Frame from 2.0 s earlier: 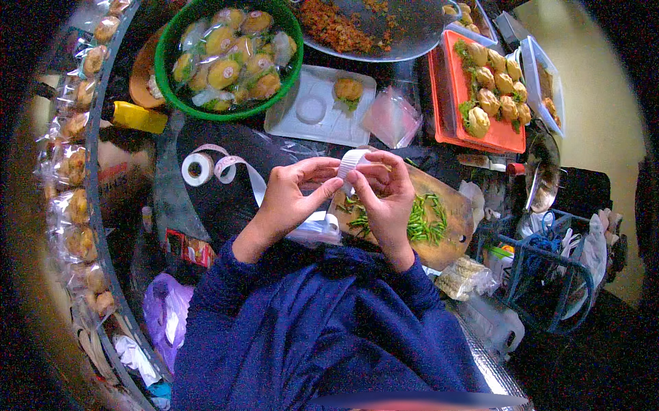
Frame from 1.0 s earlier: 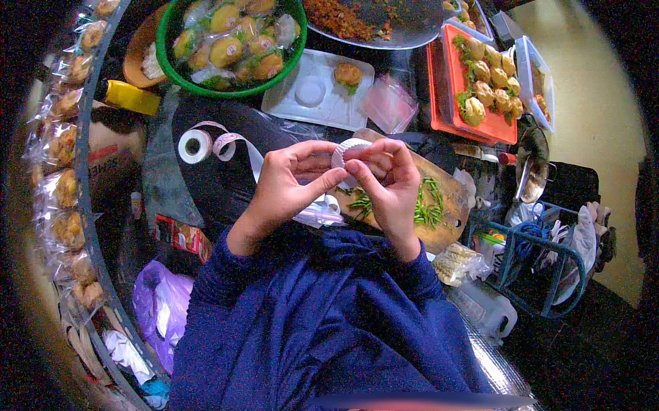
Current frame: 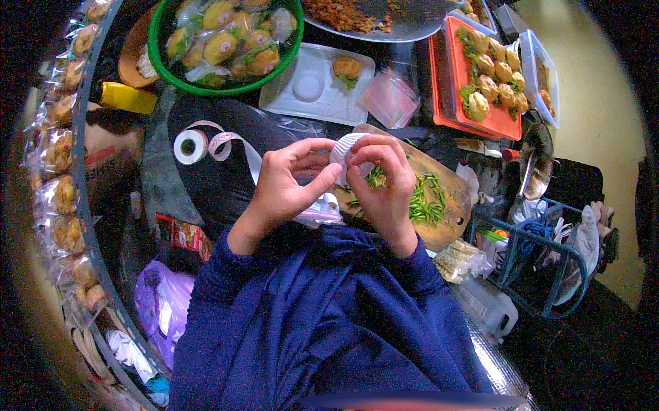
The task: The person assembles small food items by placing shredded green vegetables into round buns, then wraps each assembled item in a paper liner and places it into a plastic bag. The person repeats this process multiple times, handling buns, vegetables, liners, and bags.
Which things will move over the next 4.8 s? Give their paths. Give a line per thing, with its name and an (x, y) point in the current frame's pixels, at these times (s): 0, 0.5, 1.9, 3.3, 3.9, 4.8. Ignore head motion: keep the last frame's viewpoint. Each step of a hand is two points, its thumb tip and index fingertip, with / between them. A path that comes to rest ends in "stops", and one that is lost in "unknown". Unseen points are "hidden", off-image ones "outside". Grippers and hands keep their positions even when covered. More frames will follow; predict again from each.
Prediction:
white paper liner: (348, 153) (348, 154) (257, 111) (296, 97) (307, 92) (307, 92)
white paper liner: (352, 152) (354, 152) (333, 99) stops
round bun with lettuce: (478, 106) (478, 106) (478, 106) (478, 106) (478, 100) (406, 165)
left hand: (337, 168)/(334, 146) (336, 168)/(335, 148) (245, 124)/(234, 106) (287, 84)/(286, 87) (314, 97)/(310, 85) (395, 173)/(392, 143)
right hand: (353, 159)/(360, 153) (348, 165)/(365, 144) (329, 113)/(325, 102) (487, 103)/(485, 111) (470, 94)/(480, 99) (394, 180)/(419, 150)

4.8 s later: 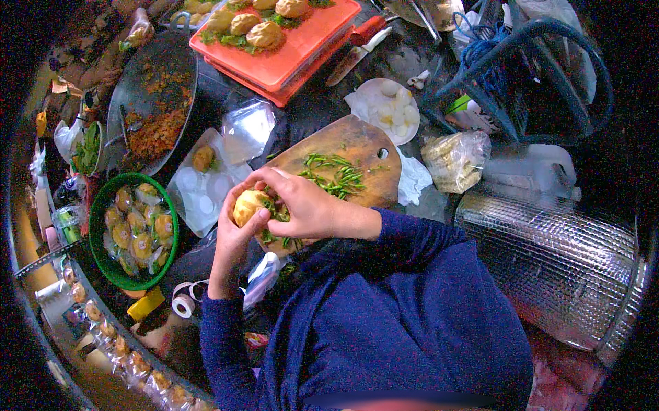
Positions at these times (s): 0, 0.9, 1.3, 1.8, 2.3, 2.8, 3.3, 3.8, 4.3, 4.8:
round bun with lettuce: (251, 208) (256, 210) (247, 214) (243, 215) (230, 216) (228, 218) (224, 219) (226, 225) stops
left hand: (266, 209)/(253, 184) (247, 200)/(252, 184) (232, 207)/(238, 187) (262, 231)/(232, 188) (241, 228)/(218, 191) (243, 227)/(219, 193) (225, 234)/(210, 198) (233, 225)/(219, 198) (235, 230)/(223, 204) (238, 230)/(224, 206)
right hand: (267, 219)/(252, 179) (277, 198)/(266, 175) (265, 206)/(255, 180) (262, 229)/(248, 182) (255, 220)/(244, 184) (249, 221)/(240, 181) (244, 228)/(235, 188) (243, 232)/(234, 197) (241, 229)/(234, 197) (243, 226)/(235, 197)

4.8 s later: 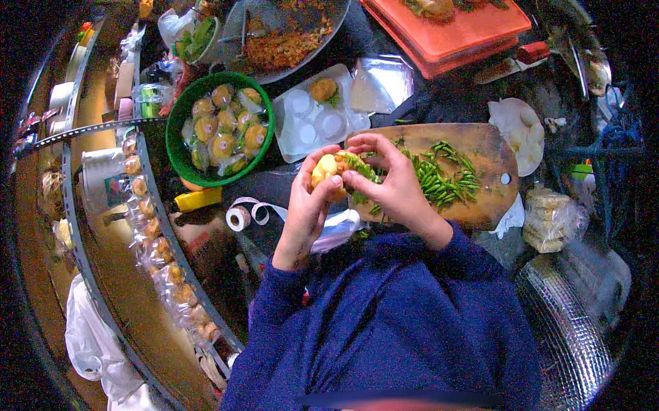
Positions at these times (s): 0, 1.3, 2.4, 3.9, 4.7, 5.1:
round bun with lettuce: (333, 172) (331, 173) (326, 180) (335, 178) (312, 189) (309, 187)
boiled egg slice: hidden hidden hidden (528, 114) (319, 182) (315, 176)
left hand: (342, 177)/(336, 146) (331, 174)/(329, 148) (330, 181)/(327, 154) (334, 176)/(336, 151) (305, 187)/(310, 163) (303, 185)/(304, 162)
right hand: (347, 175)/(351, 143) (527, 158)/(532, 151) (508, 141)/(509, 136) (523, 115)/(531, 113) (316, 189)/(325, 177) (313, 182)/(322, 171)

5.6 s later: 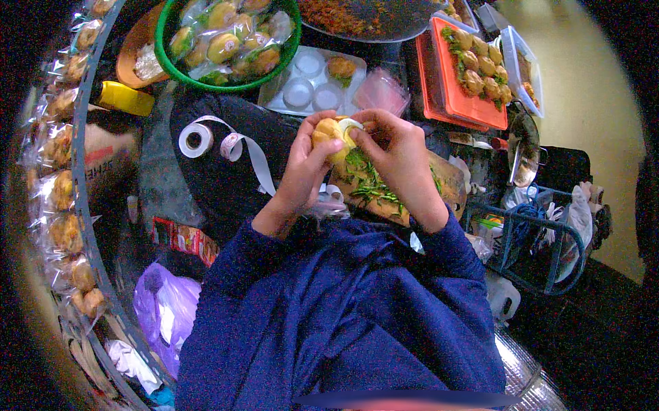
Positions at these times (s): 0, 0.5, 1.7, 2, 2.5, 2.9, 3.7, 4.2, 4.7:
round bun with lettuce: (332, 140) (334, 134) (335, 128) (340, 128) (333, 129) (332, 131) (336, 89) (333, 97) (332, 96)
left hand: (341, 145)/(333, 115) (344, 159)/(330, 107) (342, 153)/(327, 99) (342, 150)/(325, 97) (311, 121)/(324, 101) (304, 118)/(322, 113) (323, 83)/(318, 82) (327, 92)/(314, 88) (311, 93)/(303, 83)
right hand: (357, 132)/(358, 121) (355, 124)/(358, 115) (356, 122)/(358, 117) (353, 124)/(353, 117) (355, 121)/(354, 113) (371, 118)/(370, 106) (470, 158)/(471, 150) (471, 164)/(473, 156) (484, 175)/(485, 169)

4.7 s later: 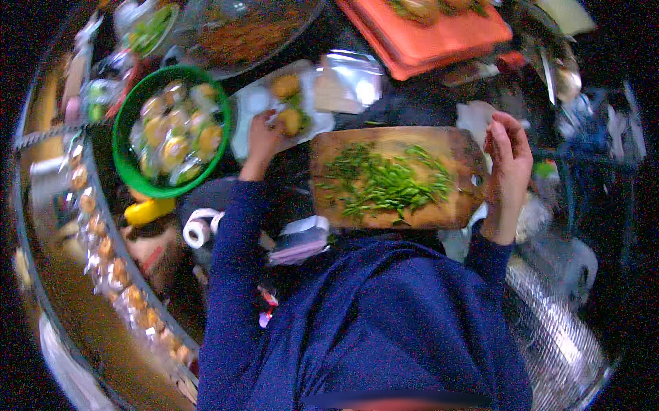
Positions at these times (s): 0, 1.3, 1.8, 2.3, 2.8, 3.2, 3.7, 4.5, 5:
round bun with lettuce: (419, 7) (419, 7) (419, 7) (419, 7) (419, 7) (419, 7) (414, 4) (399, 47) (361, 186)
left hand: (282, 120)/(272, 114) (288, 251)/(287, 235) (298, 273)/(292, 252) (305, 277)/(298, 243) (264, 193)/(260, 175) (256, 156)/(252, 140) (282, 161)/(279, 140) (316, 153)/(305, 100) (372, 212)/(373, 151)
right hand: (495, 126)/(495, 115) (473, 207)/(478, 198) (474, 203)/(477, 200) (467, 205)/(476, 198) (507, 167)/(511, 160) (508, 128)/(508, 123) outside/(437, 11) (408, 47)/(392, 45) (365, 176)/(363, 160)

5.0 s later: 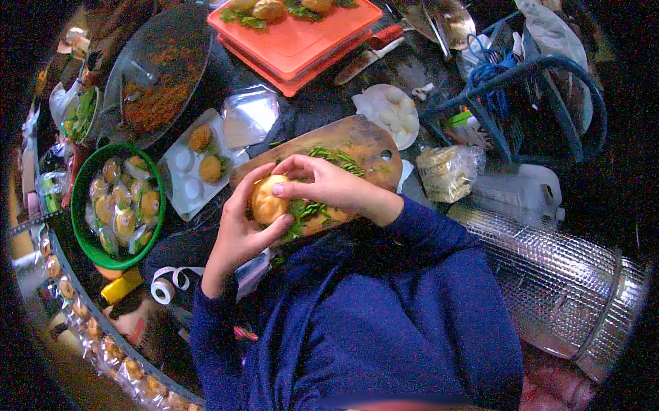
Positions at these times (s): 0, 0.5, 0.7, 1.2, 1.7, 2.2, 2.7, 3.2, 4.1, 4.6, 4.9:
round bun with lettuce: (271, 199) (259, 196) (258, 192) (257, 187) (252, 189) (248, 188) (243, 187) (238, 191) (234, 196) (217, 202) (215, 206)
boiled egg slice: hidden hidden hidden hidden hidden (389, 114) (394, 96) (249, 190) hidden hidden hidden
left hand: (290, 219)/(272, 166) (278, 204)/(265, 166) (271, 196)/(261, 165) (255, 186)/(256, 165) (254, 186)/(253, 164) (249, 185)/(248, 164) (233, 186)/(238, 166) (226, 199)/(226, 174) (228, 207)/(217, 179) (198, 208)/(202, 183) (204, 213)/(197, 188)
right hand: (274, 190)/(273, 178) (350, 135)/(345, 119) (405, 104)/(407, 95) (387, 124)/(387, 107) (390, 117)/(394, 102) (387, 118)/(387, 108) (392, 98)/(397, 86) (246, 192)/(246, 172) (239, 190)/(235, 177) (239, 176)/(235, 161) (226, 201)/(226, 176)

